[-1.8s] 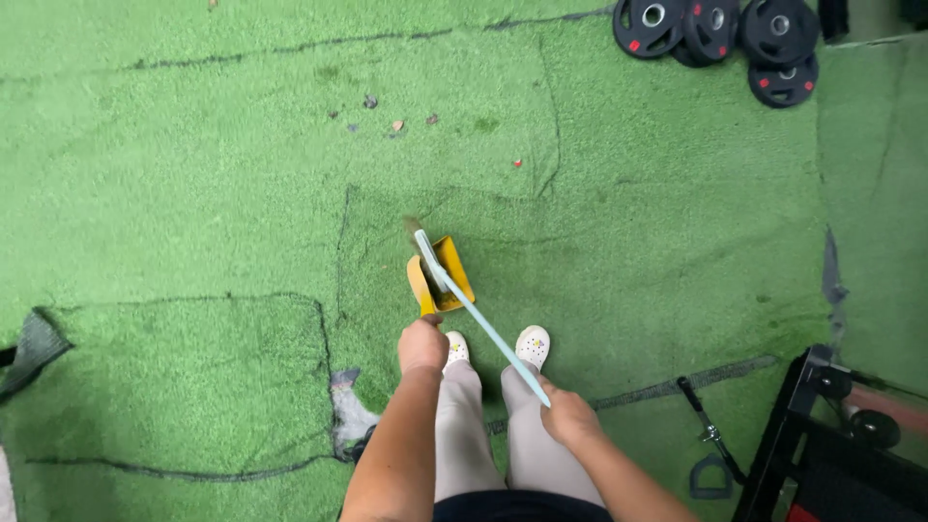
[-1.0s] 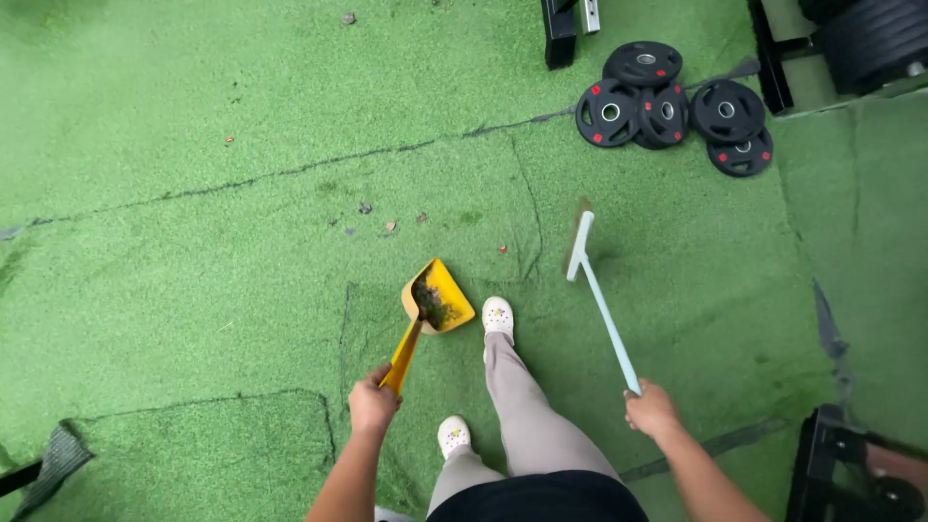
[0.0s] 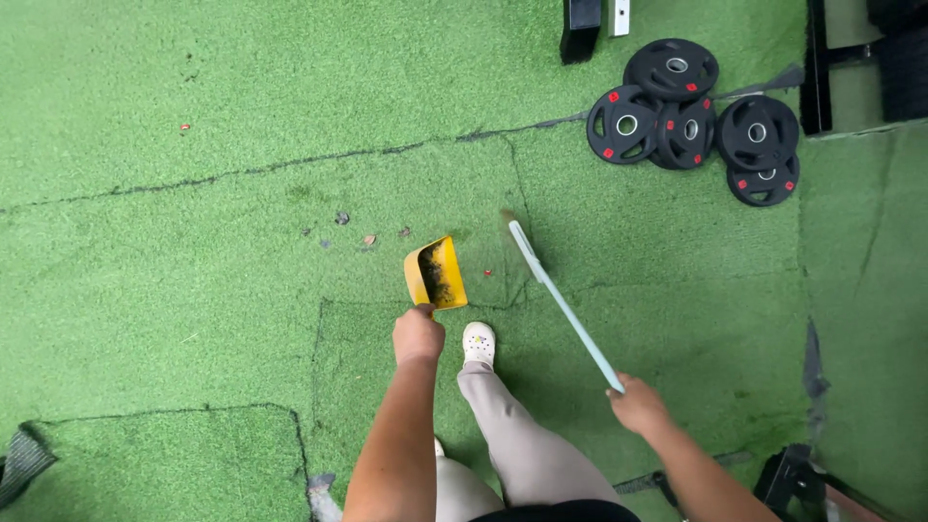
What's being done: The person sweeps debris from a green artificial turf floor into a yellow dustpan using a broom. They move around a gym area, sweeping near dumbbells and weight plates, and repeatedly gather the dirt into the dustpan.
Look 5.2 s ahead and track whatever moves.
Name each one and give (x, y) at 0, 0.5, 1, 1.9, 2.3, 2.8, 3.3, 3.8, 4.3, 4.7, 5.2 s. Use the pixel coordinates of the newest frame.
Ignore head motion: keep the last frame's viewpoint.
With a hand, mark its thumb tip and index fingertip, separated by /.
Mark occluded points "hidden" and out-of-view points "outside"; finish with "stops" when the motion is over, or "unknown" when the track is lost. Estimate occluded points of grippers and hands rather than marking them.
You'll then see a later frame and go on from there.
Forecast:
yellow long-handled dustpan: (435, 276) (436, 273) (435, 276) (442, 271) (437, 278) (340, 291) (226, 278) (207, 265) (194, 259) (190, 258) (185, 266)
pale blue broom: (557, 296) (536, 299) (525, 291) (520, 302) (506, 307) (506, 256) (430, 244) (413, 250) (396, 240) (325, 272) (341, 275)
left hand: (429, 321)/(432, 305) (433, 317)/(436, 301) (435, 317)/(439, 300) (442, 315)/(447, 299) (435, 311)/(441, 297) (275, 402)/(283, 372) (201, 343)/(209, 320) (192, 317)/(200, 299) stops
right hand: (605, 390)/(610, 372) (594, 401)/(599, 381) (583, 395)/(588, 371) (580, 409)/(584, 386) (572, 392)/(571, 373) (556, 332)/(558, 321) (446, 315)/(455, 318) (453, 337)/(464, 319) (445, 318)/(455, 299) (391, 338)/(400, 321) (368, 347)/(379, 333)

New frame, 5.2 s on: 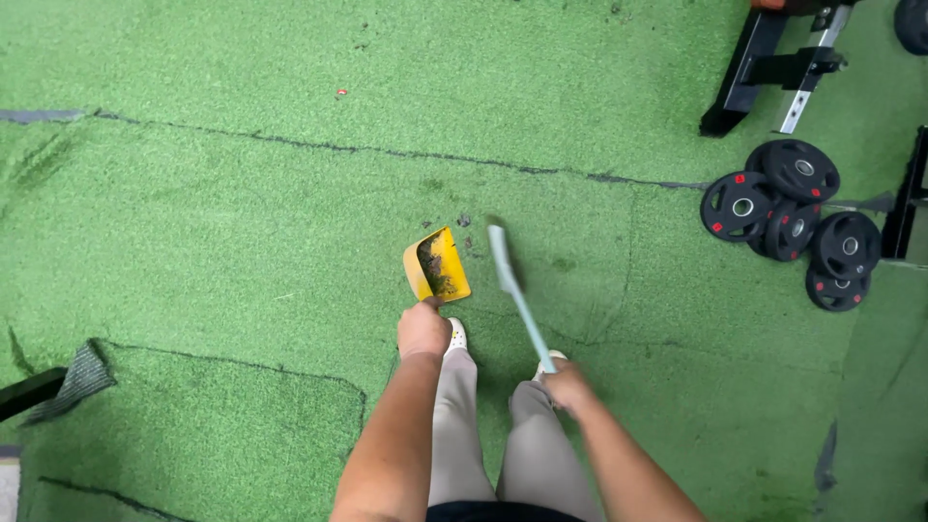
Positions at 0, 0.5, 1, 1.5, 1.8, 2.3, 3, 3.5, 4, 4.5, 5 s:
yellow long-handled dustpan: (436, 268) (407, 279) (374, 225) (377, 202) (386, 198) (365, 194) (338, 206) (338, 208) (332, 201) (366, 134) (368, 102)
pale blue broom: (519, 297) (559, 282) (611, 247) (509, 232) (613, 209) (451, 229) (434, 253) (482, 257) (469, 253) (599, 190) (513, 156)
left hand: (434, 317)/(439, 301) (327, 358)/(341, 333) (360, 284)/(364, 264) (392, 253)/(396, 237) (369, 257)/(372, 241) (327, 248)/(332, 231) (314, 252)/(328, 258) (305, 253)/(314, 264) (260, 244)/(268, 257) (303, 186)/(310, 197) (358, 136)/(352, 152)
right hand: (540, 375)/(544, 361) (628, 372)/(628, 360) (650, 311)/(654, 315) (585, 301)/(582, 286) (665, 282)/(668, 279) (529, 307)/(530, 305) (447, 338)/(459, 338) (491, 343)/(505, 338) (521, 351)/(532, 341) (635, 257)/(642, 255) (599, 219)/(597, 212)

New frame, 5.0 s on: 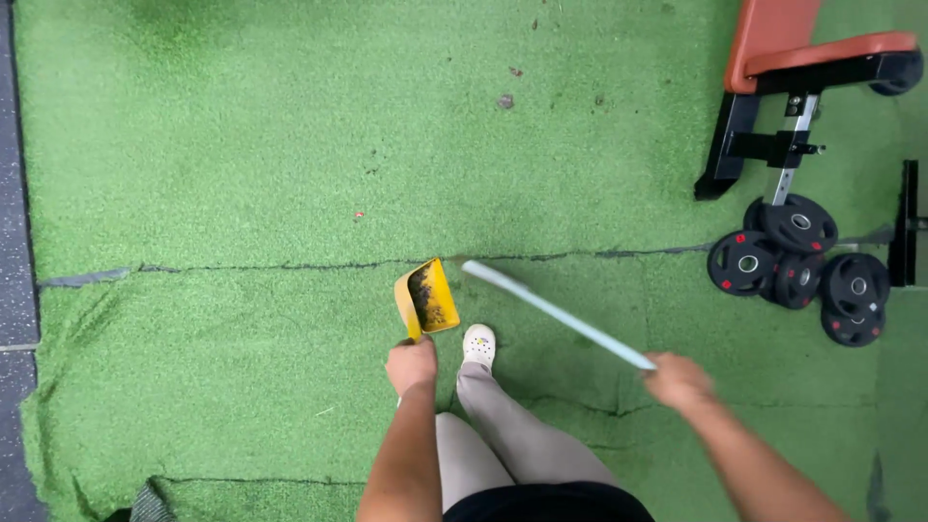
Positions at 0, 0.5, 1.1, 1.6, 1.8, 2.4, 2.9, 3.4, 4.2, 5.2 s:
yellow long-handled dustpan: (426, 299) (425, 294) (419, 297) (418, 298) (414, 299) (344, 349) (214, 371) (192, 359) (206, 338) (214, 159)
pale blue broom: (554, 310) (527, 300) (516, 252) (578, 243) (497, 297) (538, 321) (415, 348) (412, 353) (385, 340) (356, 222)
left hand: (423, 336)/(416, 343) (414, 328)/(407, 329) (411, 326)/(409, 321) (431, 323)/(427, 322) (425, 327)/(423, 325) (270, 458)/(275, 442) (166, 453)/(172, 446) (199, 408)/(203, 412) (154, 395)/(174, 391) (197, 183)/(198, 188)
right hand: (645, 374)/(640, 361) (580, 362)/(583, 357) (561, 294)/(563, 299) (630, 301)/(628, 294) (557, 354)/(554, 347) (597, 394)/(606, 383) (430, 415)/(436, 412) (471, 430)/(480, 406) (456, 424)/(466, 403) (401, 293)/(413, 284)

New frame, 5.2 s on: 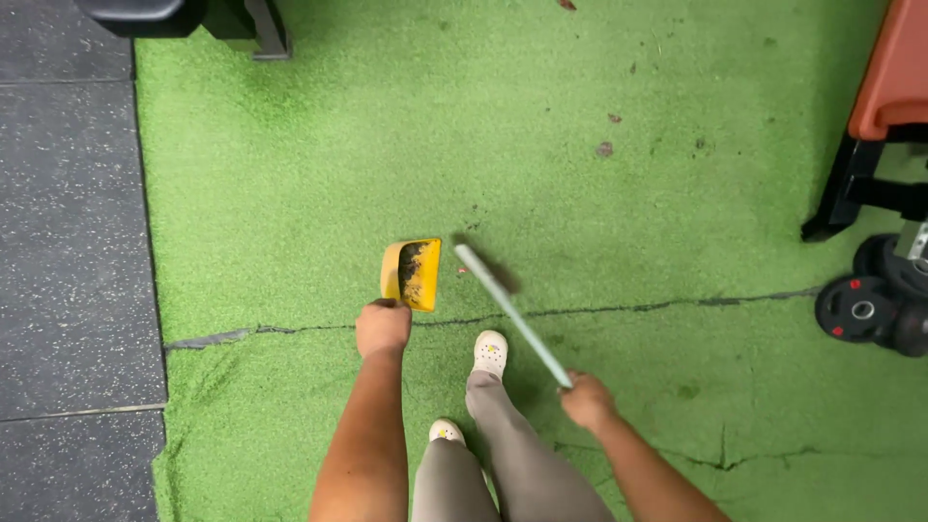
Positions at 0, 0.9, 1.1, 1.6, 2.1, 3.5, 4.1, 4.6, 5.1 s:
yellow long-handled dustpan: (410, 274) (377, 251) (369, 249) (373, 246) (382, 247) (408, 250) (402, 245) (399, 238) (389, 239)
pale blue broom: (510, 309) (470, 306) (472, 316) (499, 322) (537, 374) (547, 298) (521, 295) (559, 174) (534, 226)
left hand: (401, 302)/(394, 301) (367, 283)/(361, 288) (353, 278)/(357, 295) (349, 264)/(346, 260) (372, 280)/(369, 281) (397, 271)/(394, 271) (399, 269)/(392, 267) (367, 263)/(364, 263) (366, 258)/(363, 254)
right hand: (568, 388)/(573, 375) (511, 388)/(520, 381) (528, 424)/(538, 414) (484, 396)/(489, 396) (538, 471)/(552, 460) (601, 388)/(605, 371) (597, 383)/(604, 379) (615, 257)/(614, 245) (616, 294)/(609, 270)

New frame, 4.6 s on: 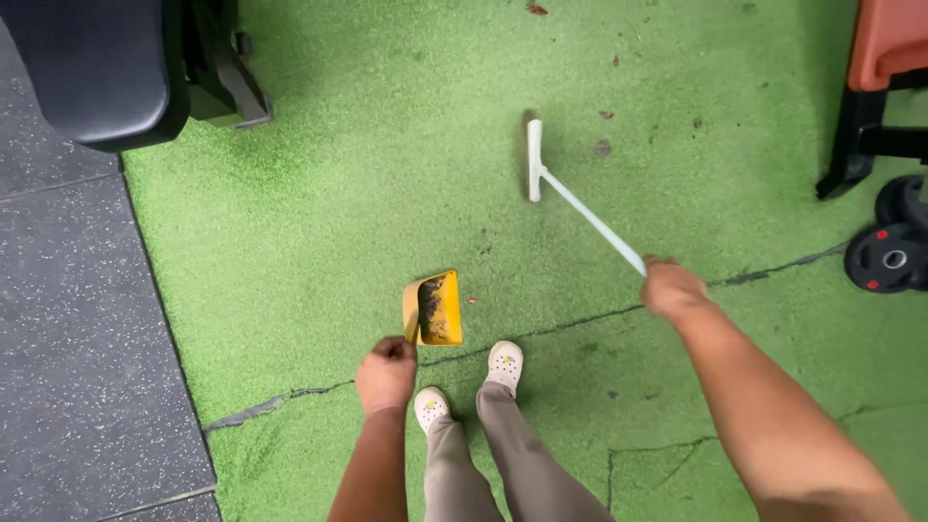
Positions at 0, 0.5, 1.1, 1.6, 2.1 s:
pale blue broom: (577, 204) (564, 265) (552, 296) (526, 288) (566, 212)
left hand: (407, 343)/(402, 341) (404, 338)/(399, 332) (430, 341)/(427, 332) (407, 336)/(403, 327) (420, 334)/(419, 327)
right hand: (654, 281)/(648, 267) (668, 326)/(653, 300) (651, 344)/(629, 319) (594, 356)/(591, 341) (625, 274)/(619, 261)

